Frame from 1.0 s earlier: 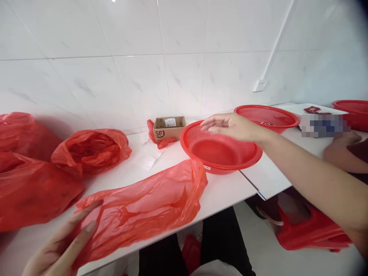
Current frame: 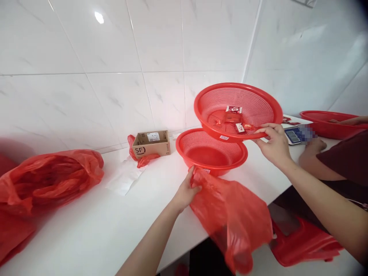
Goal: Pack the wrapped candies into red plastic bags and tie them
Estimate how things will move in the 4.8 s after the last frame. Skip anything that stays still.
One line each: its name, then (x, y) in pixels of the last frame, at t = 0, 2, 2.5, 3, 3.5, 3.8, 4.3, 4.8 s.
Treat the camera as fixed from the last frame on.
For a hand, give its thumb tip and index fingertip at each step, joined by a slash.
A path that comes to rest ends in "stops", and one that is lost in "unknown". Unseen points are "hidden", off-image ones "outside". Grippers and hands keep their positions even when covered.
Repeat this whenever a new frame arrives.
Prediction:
red plastic bag: (230, 215) (135, 240) (137, 248) (135, 251) (137, 246) stops
red plastic colander basket: (237, 112) (234, 139) stops
pair of red wrapped candies: (243, 127) hidden (199, 177) (135, 244) (143, 234) (144, 232) (145, 231) (144, 234)
red and white wrapped candy: (233, 110) hidden hidden (203, 159) (203, 159) (203, 159) (203, 157) (206, 175)
red wrapped candy packet: (232, 118) hidden hidden (188, 177) (188, 177) (188, 177) (188, 177) hidden
left hand: (204, 189)/(194, 167) (81, 257)/(85, 229) (81, 256)/(86, 227) (90, 252)/(89, 225) (87, 254)/(88, 228) (90, 250)/(91, 224) (86, 250)/(88, 224) (85, 255)/(86, 228)

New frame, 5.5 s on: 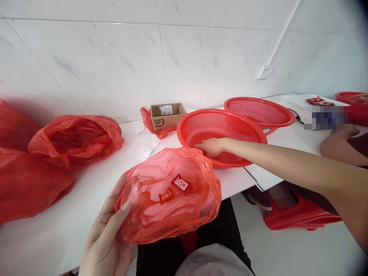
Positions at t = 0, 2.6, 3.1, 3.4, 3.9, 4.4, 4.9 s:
red plastic bag: (168, 196) (167, 191) (167, 196) (151, 185) (133, 178) (145, 198) (156, 171)
pair of red wrapped candies: (174, 189) (157, 197) (157, 199) hidden hidden hidden hidden
left hand: (130, 198)/(122, 179) (126, 204)/(114, 179) (117, 212)/(119, 209) (20, 143)/(22, 157) (136, 123)/(143, 107) (140, 117)/(149, 139) (131, 138)/(138, 135)

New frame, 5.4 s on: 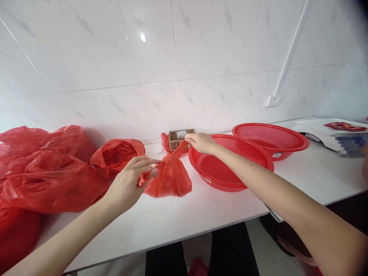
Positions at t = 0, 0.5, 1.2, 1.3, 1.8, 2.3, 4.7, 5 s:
red plastic bag: (169, 177) (172, 189) (178, 194) (182, 193) (165, 199) (175, 185) hidden hidden
left hand: (158, 173)/(159, 179) (172, 159)/(170, 170) (177, 168)/(174, 172) (182, 173)/(177, 178) (171, 166)/(172, 174) (171, 171)/(168, 169) unknown
right hand: (186, 141)/(187, 147) (167, 142)/(170, 150) (162, 154)/(153, 151) (160, 155)/(152, 152) (171, 156)/(169, 148) (176, 171)/(171, 161) (174, 211)/(175, 216) (173, 210)/(172, 216)

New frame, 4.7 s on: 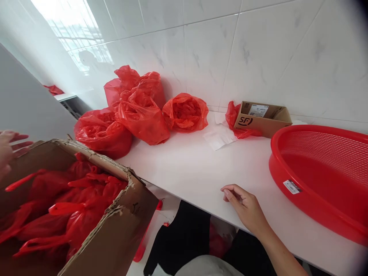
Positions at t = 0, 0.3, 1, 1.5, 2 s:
red plastic colander basket: (329, 176) (329, 176) (335, 181) outside outside
right hand: (225, 191)/(222, 193) (225, 190)/(220, 193) outside outside (359, 238)/outside

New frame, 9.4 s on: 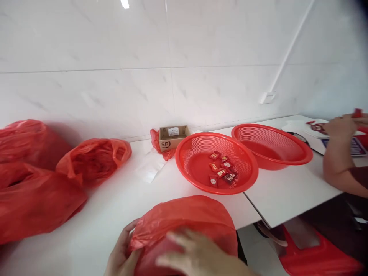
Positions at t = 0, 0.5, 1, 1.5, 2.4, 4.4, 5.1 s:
red plastic bag: (187, 226) (155, 233) (163, 240) (178, 237) (170, 221) (165, 220) (163, 224)
handful of red wrapped candies: (217, 173) (217, 173) (217, 173) (218, 160) (173, 212) (173, 208) (158, 223)
handful of red wrapped candies: (229, 172) (229, 172) (229, 172) (229, 172) (229, 172) (224, 168) (165, 202)
left hand: (151, 242)/(144, 221) (108, 236)/(107, 228) (124, 233)/(113, 221) (136, 230)/(126, 214) (134, 219)/(131, 207) (124, 238)/(117, 226) (130, 239)/(127, 225)
right hand: outside/(164, 254) (193, 217)/(177, 210) (219, 189)/(207, 174) (220, 164)/(220, 160) (189, 199)/(176, 196) (224, 174)/(220, 169) (165, 204)/(169, 203)

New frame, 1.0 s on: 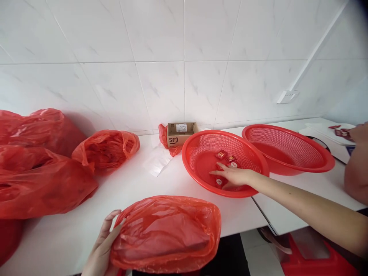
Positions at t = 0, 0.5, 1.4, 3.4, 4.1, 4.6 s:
red plastic bag: (167, 234) (181, 233) (174, 216) (169, 215) (167, 218) (169, 220)
handful of red wrapped candies: (221, 176) (226, 160) (179, 209) (179, 205) (165, 219) (164, 216)
handful of red wrapped candies: (233, 164) (233, 164) (233, 164) (232, 169) (171, 199) (178, 212)
small red square candy: (221, 155) (221, 155) (221, 155) (221, 155) (221, 155) (212, 154)
left hand: (130, 223)/(120, 210) (141, 221)/(132, 205) (140, 211)/(137, 199) (130, 228)/(124, 215) (135, 230)/(133, 215) (134, 231)/(134, 215)
right hand: (225, 190)/(213, 174) (228, 164)/(228, 160) (194, 197)/(180, 193) (231, 175)/(227, 170) (170, 200)/(174, 199) (205, 152)/(202, 149)

